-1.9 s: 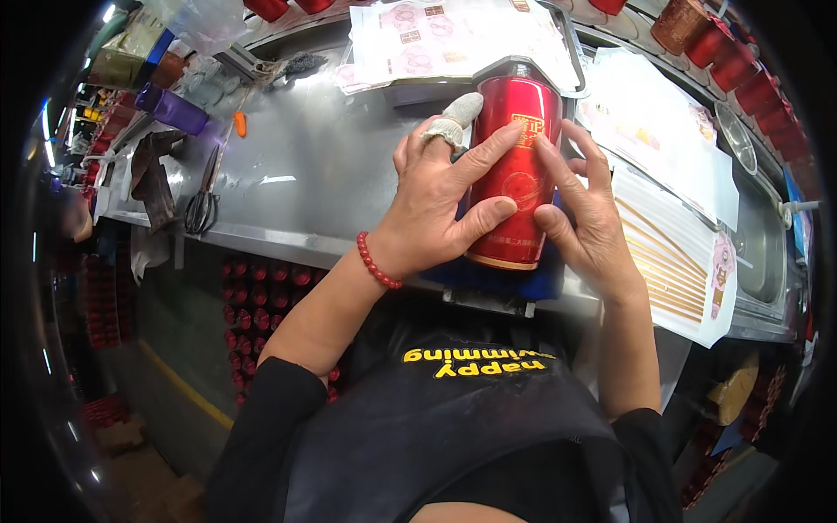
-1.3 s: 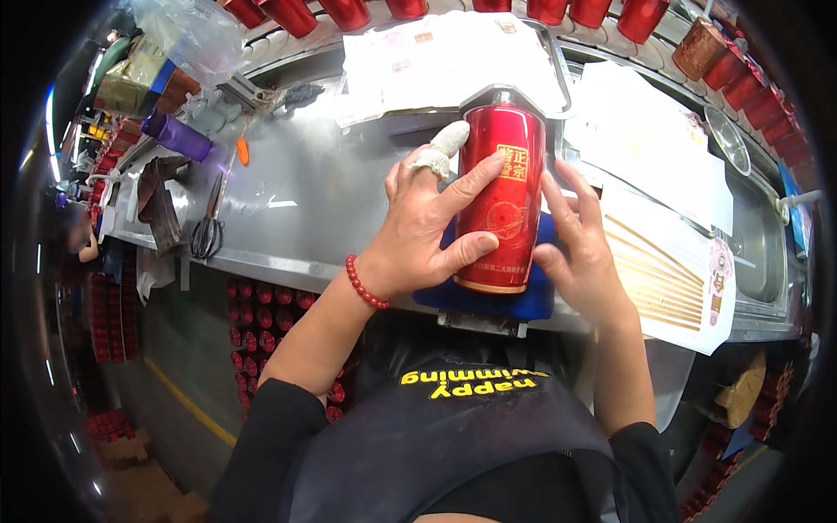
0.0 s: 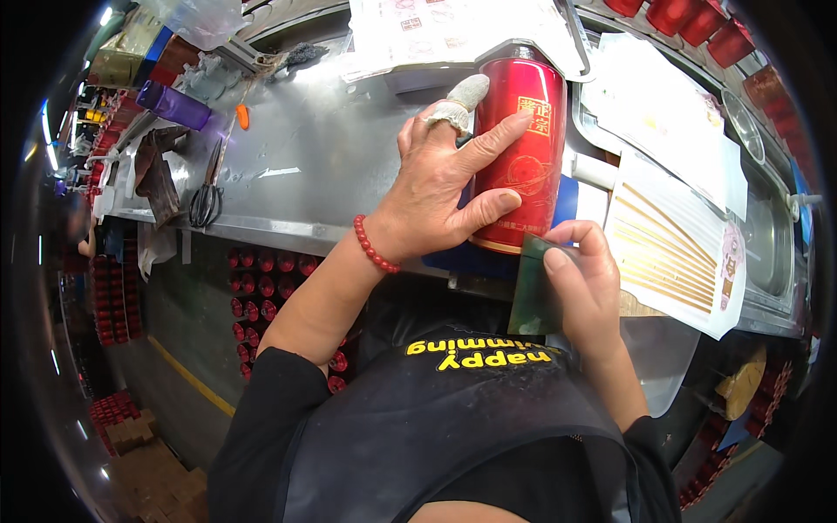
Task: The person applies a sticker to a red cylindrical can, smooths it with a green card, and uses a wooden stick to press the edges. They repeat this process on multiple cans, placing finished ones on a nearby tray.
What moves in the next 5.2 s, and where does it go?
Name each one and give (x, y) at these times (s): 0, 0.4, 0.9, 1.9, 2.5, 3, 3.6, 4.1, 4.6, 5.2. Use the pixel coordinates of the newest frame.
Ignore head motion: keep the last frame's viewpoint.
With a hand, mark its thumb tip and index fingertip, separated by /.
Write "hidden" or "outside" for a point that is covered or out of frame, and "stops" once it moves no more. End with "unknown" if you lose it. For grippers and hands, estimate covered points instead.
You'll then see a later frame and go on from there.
dark green scraper card: (535, 285) (532, 285) (531, 285) hidden hidden hidden hidden (553, 120) (558, 148) (562, 179)
mottled green scraper card: hidden hidden hidden hidden hidden hidden hidden (425, 139) (446, 137) (485, 152)
left hand: (521, 207)/(527, 122) (518, 204)/(523, 119) (519, 207)/(524, 120) (512, 207)/(521, 121) (510, 207)/(521, 121) (509, 209)/(523, 122) (508, 211)/(522, 122) (524, 270)/(537, 177) (439, 155)/(420, 120) (490, 149)/(479, 118)
right hand: (546, 254)/(547, 240) (547, 251)/(546, 240) (545, 251)/(544, 240) (580, 196)/(577, 154) (547, 217)/(559, 166) (540, 225)/(560, 162) (577, 203)/(591, 148) (544, 95)/(551, 75) (531, 151)/(528, 139) (556, 156)/(560, 153)

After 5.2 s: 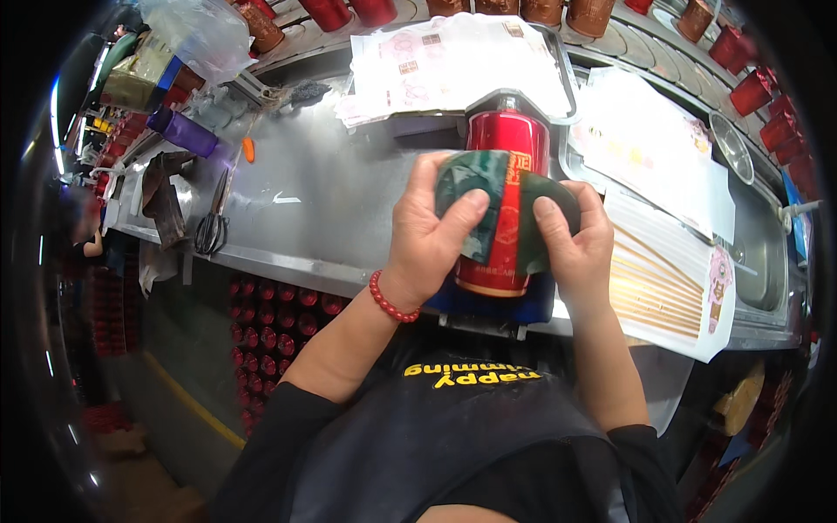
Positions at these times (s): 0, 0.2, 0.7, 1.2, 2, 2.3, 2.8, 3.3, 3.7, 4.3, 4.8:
red bottle with square gold emblem: (504, 199) (504, 199) (504, 199) (504, 199) (503, 190) (502, 190) (503, 196) (503, 190) (513, 197) (503, 196) (477, 236)
dark green scraper card: (544, 222) (574, 241) (534, 242) (549, 215) (582, 243) (562, 220) (552, 262) (500, 280) (556, 183) (574, 79) (578, 28)
mottled green scraper card: (472, 201) (430, 214) (453, 217) (456, 202) hidden hidden (428, 206) stops
left hand: (477, 198)/(468, 168) (448, 204)/(440, 181) (450, 207)/(444, 187) (460, 196)/(455, 176) (519, 313)/(556, 233) (502, 294)/(506, 218) (501, 292)/(457, 183) (509, 287)/(461, 188) (502, 296)/(467, 195) (474, 112)/(490, 107) (456, 136)/(463, 135)
right hand: (539, 202)/(543, 197) (568, 215)/(567, 210) (544, 219)/(545, 215) (547, 195)/(549, 196) (584, 223)/(584, 217) (548, 232)/(558, 217) (539, 273)/(542, 252) (505, 270)/(493, 249) (541, 225)/(527, 210) (530, 293)/(522, 268) (568, 7)/outside

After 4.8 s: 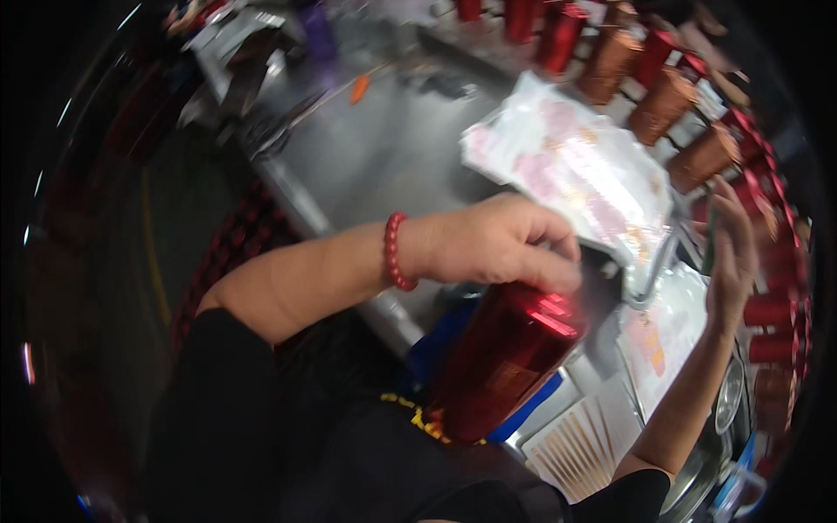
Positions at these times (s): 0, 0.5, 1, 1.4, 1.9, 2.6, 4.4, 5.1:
red bottle with square gold emblem: (504, 360) (213, 222) (288, 166) (322, 178) hidden hidden hidden hidden
plain red bottle: hidden hidden hidden hidden hidden hidden (482, 77) (397, 94)
plain red bottle: hidden hidden hidden hidden hidden (693, 140) (697, 400) (452, 181)
left hand: (560, 281)/(563, 275) (171, 199)/(174, 195) (279, 157)/(273, 159) (317, 171)/(310, 172) (332, 188)/(331, 183) (299, 218)/(299, 212) outside (399, 74)/(378, 33)
right hand: (719, 219)/(713, 193) (556, 130)/(527, 106) (328, 233)/(302, 211) (327, 235)/(298, 223) (327, 235)/(299, 224) (700, 152)/(708, 137) unknown

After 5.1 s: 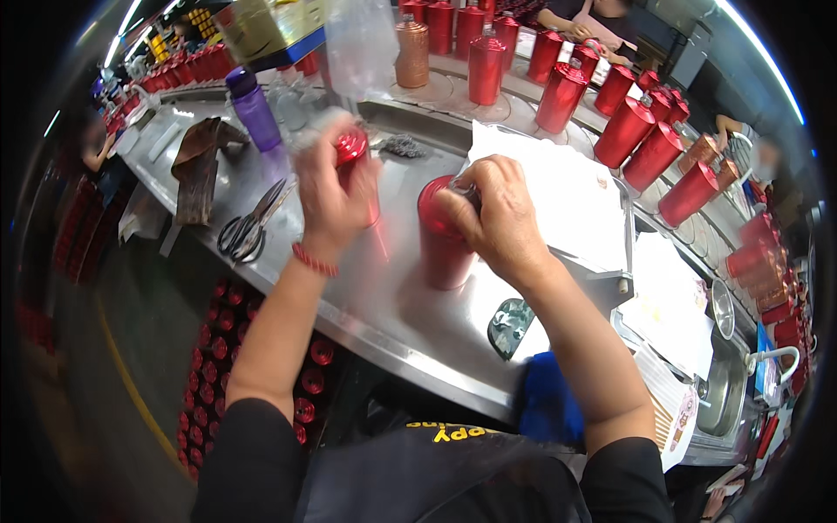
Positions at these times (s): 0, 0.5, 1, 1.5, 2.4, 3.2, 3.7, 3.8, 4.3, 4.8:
mottled green scraper card: (509, 327) (509, 327) (509, 327) (509, 327) (509, 327) (456, 273) (434, 267) stops
plain red bottle: (356, 173) (328, 174) stops
plain red bottle: (447, 235) (414, 211) (399, 200) stops
red bottle with embossed front: (561, 98) (561, 98) (614, 117) (682, 148) (664, 368) (623, 356) (550, 342) (549, 339) (547, 316) (498, 305)
white cover paper sheet: (667, 301) (667, 301) (667, 301) (667, 301) (667, 301) (667, 301) (667, 301) (667, 301) (667, 301) (649, 286)
left hand: (381, 158)/(348, 123) (401, 184)/(400, 164) (373, 172)/(375, 154) (391, 186)/(360, 146) (492, 410)/(522, 381) (459, 261)/(441, 240) (573, 321)/(556, 283) (564, 314)/(555, 293) (559, 290)/(558, 275) (516, 279)/(517, 254)
right hand: (443, 199)/(466, 185) (597, 70)/(609, 70) (623, 94)/(636, 103) (669, 115)/(679, 120) (757, 300)/(751, 273) (701, 295)/(676, 280) (598, 302)/(583, 283) (600, 301)/(586, 282) (580, 327)/(565, 309) (654, 316)/(648, 303)

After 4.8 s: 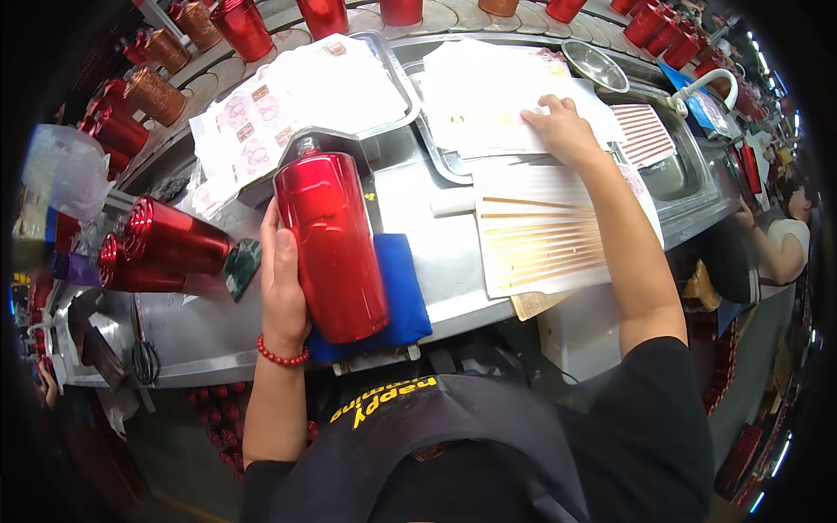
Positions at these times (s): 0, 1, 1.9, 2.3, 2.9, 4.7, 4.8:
translucent decal with gold characters: hidden hidden (563, 114) (563, 114) (583, 96) (258, 175) (256, 177)
white cover paper sheet: (507, 98) (507, 102) (505, 102) (505, 102) (505, 102) (477, 122) (476, 121)
left hand: (280, 228)/(289, 192) (279, 231)/(288, 195) (275, 239)/(283, 202) (274, 238)/(284, 201) (280, 234)/(284, 197) (235, 191)/(246, 168) (233, 196)/(244, 173)
right hand: (541, 125)/(525, 116) (453, 183)/(462, 178) (579, 120)/(604, 125) (586, 113)/(600, 123) (606, 89)/(612, 87) (514, 113)/(534, 108) (511, 118)/(532, 113)

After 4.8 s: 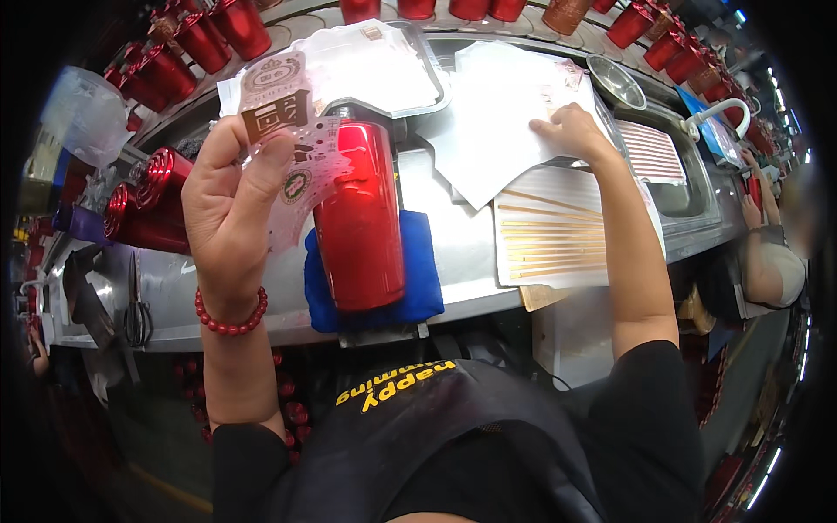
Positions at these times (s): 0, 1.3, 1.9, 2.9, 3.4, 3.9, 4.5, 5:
translucent decal with gold characters: (288, 139) hidden (498, 93) (409, 197) (380, 201) stops
white cover paper sheet: (497, 120) (528, 100) stops
left hand: (278, 142)/(291, 123) (531, 228)/(532, 213) (428, 247)/(426, 200) (340, 298)/(303, 215) (375, 273)/(360, 208) unknown
right hand: (533, 121)/(552, 119) (594, 269)/(612, 207) (500, 70)/(509, 73) (421, 142)/(439, 131) (366, 145)/(380, 139) (379, 214)/(364, 158) (379, 206)/(364, 144) (381, 214)/(375, 139)

